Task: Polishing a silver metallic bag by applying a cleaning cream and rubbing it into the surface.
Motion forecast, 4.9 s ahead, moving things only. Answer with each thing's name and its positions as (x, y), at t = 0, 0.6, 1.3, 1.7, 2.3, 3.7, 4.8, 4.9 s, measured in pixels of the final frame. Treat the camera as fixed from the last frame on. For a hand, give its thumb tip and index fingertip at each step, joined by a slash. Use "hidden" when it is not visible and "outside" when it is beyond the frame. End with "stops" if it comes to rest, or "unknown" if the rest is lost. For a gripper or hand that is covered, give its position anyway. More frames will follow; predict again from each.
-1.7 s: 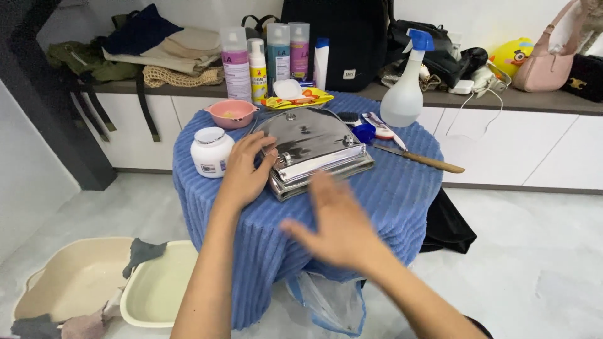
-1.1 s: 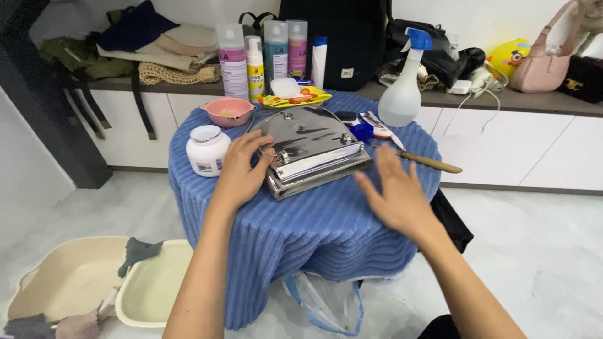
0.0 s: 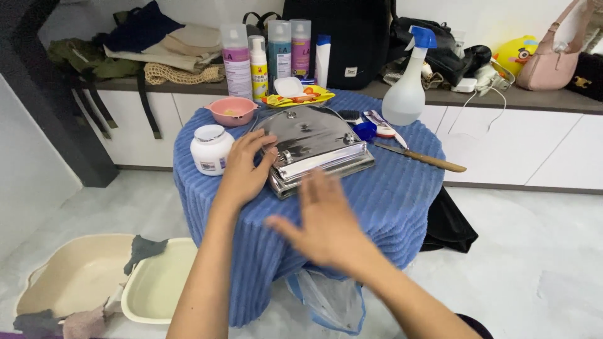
right hand: (264, 221)/(305, 182) (368, 165)/(382, 156) (287, 220)/(284, 183) (340, 178)/(357, 157) (287, 218)/(313, 175) (326, 192)/(353, 163) (306, 177)/(354, 160) (284, 187)/(334, 167)

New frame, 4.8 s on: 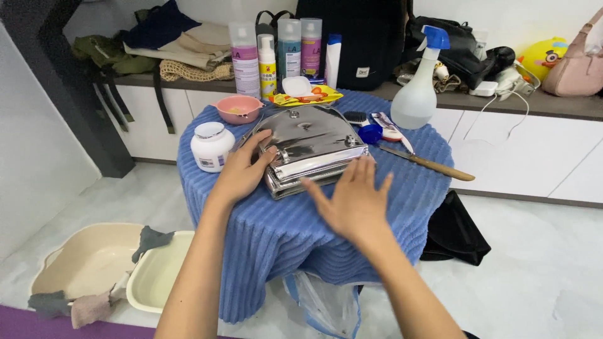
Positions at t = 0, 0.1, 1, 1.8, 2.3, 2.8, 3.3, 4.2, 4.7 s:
silver metallic handbag: (314, 150) (313, 150) (313, 150) (313, 142) (341, 188) (341, 192) (343, 188) (362, 155) (356, 137)
left hand: (275, 146)/(269, 130) (274, 146)/(269, 130) (275, 147)/(270, 130) (277, 152)/(240, 98) (301, 222)/(316, 204) (285, 217)/(288, 161) (301, 175)/(267, 111) (362, 106)/(357, 26) (343, 63)/(352, 47)
right hand: (301, 180)/(353, 165) (277, 190)/(332, 171) (238, 215)/(298, 182) (403, 139)/(406, 139) (404, 140)/(399, 143) (390, 151)/(385, 151) (383, 156)/(375, 154) (382, 163)/(377, 155) (379, 124)/(372, 125)

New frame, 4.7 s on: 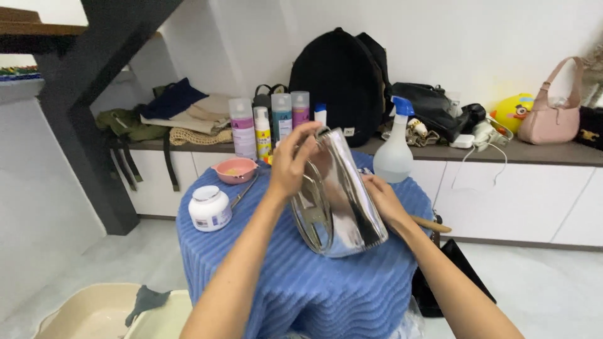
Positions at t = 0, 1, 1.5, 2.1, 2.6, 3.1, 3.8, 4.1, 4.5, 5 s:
silver metallic handbag: (337, 194) (307, 180) (310, 220) (306, 227) (306, 229) (302, 219) (315, 198) (314, 199) (318, 206) (317, 209)
left hand: (315, 137)/(323, 123) (272, 191)/(285, 177) (273, 199)/(284, 199) (269, 194)/(273, 175) (232, 193)/(174, 166) (281, 211)/(256, 229) (254, 147)/(240, 133) (232, 165)/(213, 150) (286, 214)/(272, 161) (228, 200)/(173, 169)
right hand: (361, 180)/(355, 181) (369, 158)/(365, 164) (362, 216)/(351, 187) (380, 196)/(357, 197) (338, 208)/(356, 189) (338, 188)/(347, 185) (337, 191)/(348, 178) (338, 185)/(345, 174) (342, 214)/(352, 183) (383, 189)/(390, 170)

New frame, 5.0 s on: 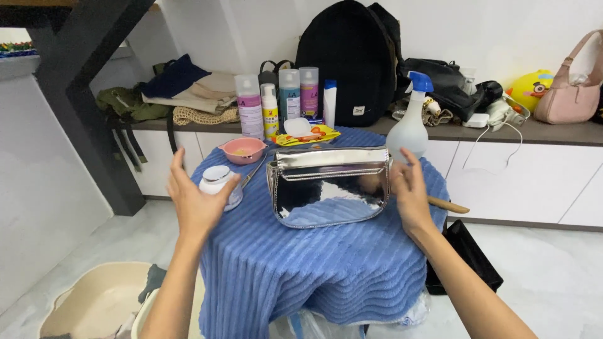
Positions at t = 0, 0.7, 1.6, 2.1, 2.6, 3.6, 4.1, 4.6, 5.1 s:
silver metallic handbag: (330, 187) (330, 187) (330, 187) (330, 187) (330, 187) (320, 177) (319, 172) (318, 173) (316, 169)
white cream jar: (220, 188) (238, 197) (265, 215) (233, 194) (222, 192) stops
left hand: (238, 181)/(181, 149) (247, 217)/(219, 173) (263, 225)/(274, 199) (253, 210)/(207, 166) (279, 182)/(248, 139) (297, 150)/(293, 148) (295, 147)/(290, 147) stops
right hand: (395, 170)/(403, 151) (334, 205)/(332, 197) (320, 271)/(299, 222) (391, 221)/(390, 183) (401, 207)/(427, 176) (356, 197)/(385, 145) (400, 179)/(403, 143) (362, 197)/(383, 149) (381, 189)/(399, 146)

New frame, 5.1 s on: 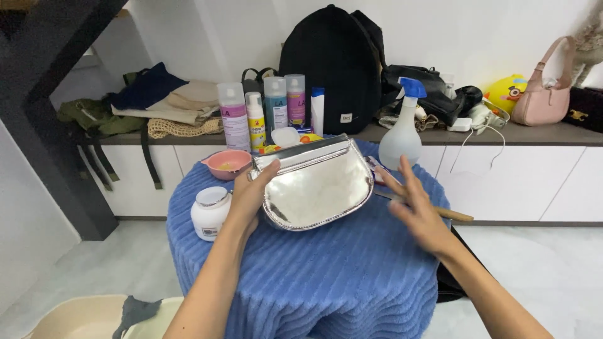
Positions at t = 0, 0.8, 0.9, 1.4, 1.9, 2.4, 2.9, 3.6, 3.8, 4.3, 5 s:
left hand: (287, 160)/(279, 161) (279, 158)/(268, 162) (279, 158)/(270, 164) (277, 158)/(267, 164) (280, 158)/(268, 163) (278, 163)/(270, 164) (281, 163)/(271, 163) stops
right hand: (388, 203)/(401, 155) (373, 219)/(360, 188) (411, 190)/(386, 163) (346, 267)/(346, 201) (342, 241)/(337, 193) (352, 224)/(355, 174) (336, 243)/(339, 194) (326, 251)/(327, 193) (341, 205)/(354, 158) (335, 200)/(361, 154) (322, 206)/(337, 167)

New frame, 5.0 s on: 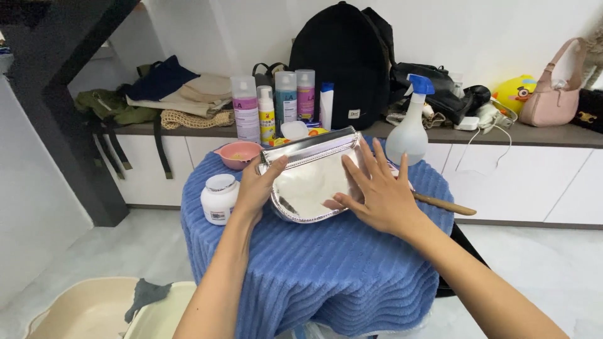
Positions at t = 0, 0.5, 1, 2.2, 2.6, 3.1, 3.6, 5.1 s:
right hand: (331, 194)/(346, 158) (346, 196)/(353, 165) (320, 205)/(343, 160) (306, 179)/(351, 146) (286, 201)/(328, 159) (292, 202)/(329, 162) (324, 193)/(359, 153) (349, 195)/(358, 154)

